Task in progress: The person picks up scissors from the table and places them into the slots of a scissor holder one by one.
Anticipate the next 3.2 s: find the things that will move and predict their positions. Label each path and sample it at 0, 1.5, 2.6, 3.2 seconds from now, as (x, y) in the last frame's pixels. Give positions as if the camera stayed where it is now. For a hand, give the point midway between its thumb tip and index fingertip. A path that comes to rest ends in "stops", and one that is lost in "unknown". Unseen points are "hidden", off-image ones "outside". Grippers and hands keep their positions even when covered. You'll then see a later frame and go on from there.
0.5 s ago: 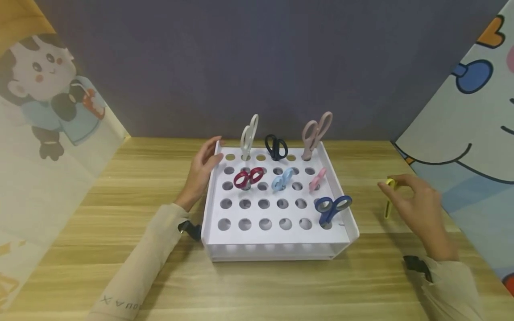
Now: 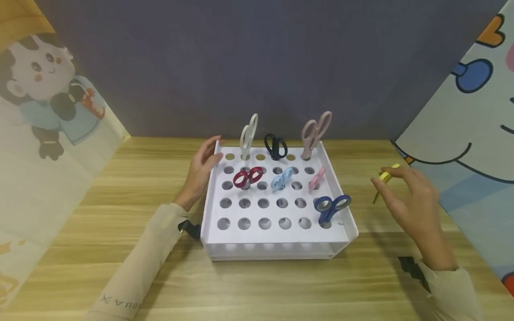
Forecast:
yellow-handled scissors: (385, 179) (332, 162) (267, 205) hidden
right hand: (382, 176) (330, 158) (262, 211) unknown

